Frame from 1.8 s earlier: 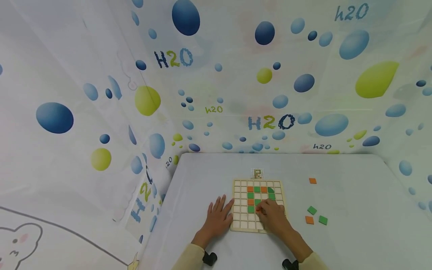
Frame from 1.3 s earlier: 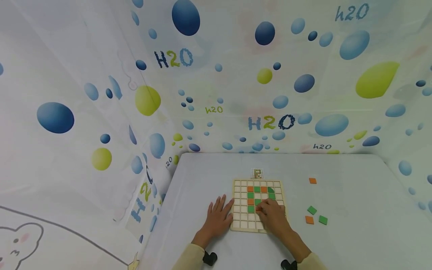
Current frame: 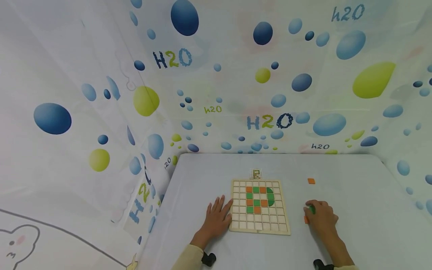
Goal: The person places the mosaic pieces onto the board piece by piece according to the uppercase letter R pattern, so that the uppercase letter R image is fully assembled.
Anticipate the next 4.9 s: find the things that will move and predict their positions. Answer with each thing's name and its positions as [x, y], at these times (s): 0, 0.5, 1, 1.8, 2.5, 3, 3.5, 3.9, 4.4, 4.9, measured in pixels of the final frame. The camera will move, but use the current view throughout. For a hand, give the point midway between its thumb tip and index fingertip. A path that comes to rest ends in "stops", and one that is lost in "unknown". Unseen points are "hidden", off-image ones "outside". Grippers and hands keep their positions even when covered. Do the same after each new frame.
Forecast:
orange square tile: [311, 181] [311, 181] [303, 180] [292, 199] [260, 210] [250, 218] stops
right hand: [301, 207] [308, 194] [299, 180] [285, 200] [253, 211] [243, 218] [244, 219] [245, 220] [270, 210] [311, 206]

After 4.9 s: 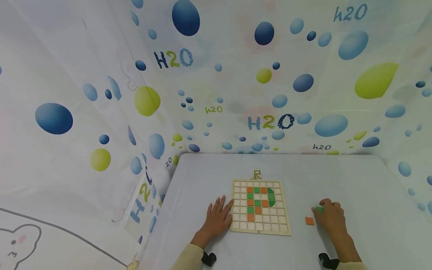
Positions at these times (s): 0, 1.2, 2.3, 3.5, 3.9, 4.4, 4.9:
green square tile: [319, 209] [301, 206] [270, 218] stops
orange square tile: [309, 221] [309, 221] [309, 221] hidden [311, 217] [315, 214] [315, 214]
right hand: [312, 206] [295, 207] [262, 219] [278, 218] [302, 216] [311, 215] [322, 217]

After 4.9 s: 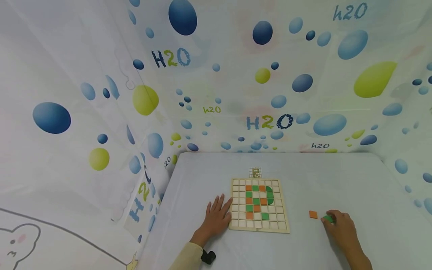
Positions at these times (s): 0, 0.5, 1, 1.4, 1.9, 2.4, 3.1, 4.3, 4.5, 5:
green square tile: [328, 218] [327, 223] [309, 229] [289, 223] [253, 222] [249, 224] stops
right hand: [320, 217] [319, 223] [303, 228] [281, 223] [246, 224] [241, 227] [241, 225] [243, 227] [243, 227] [272, 214]

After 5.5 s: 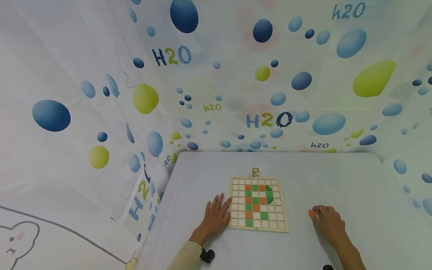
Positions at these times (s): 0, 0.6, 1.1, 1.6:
orange square tile: [312, 213] [305, 215] [292, 217] [276, 224]
right hand: [308, 213] [298, 215] [284, 216] [267, 225]

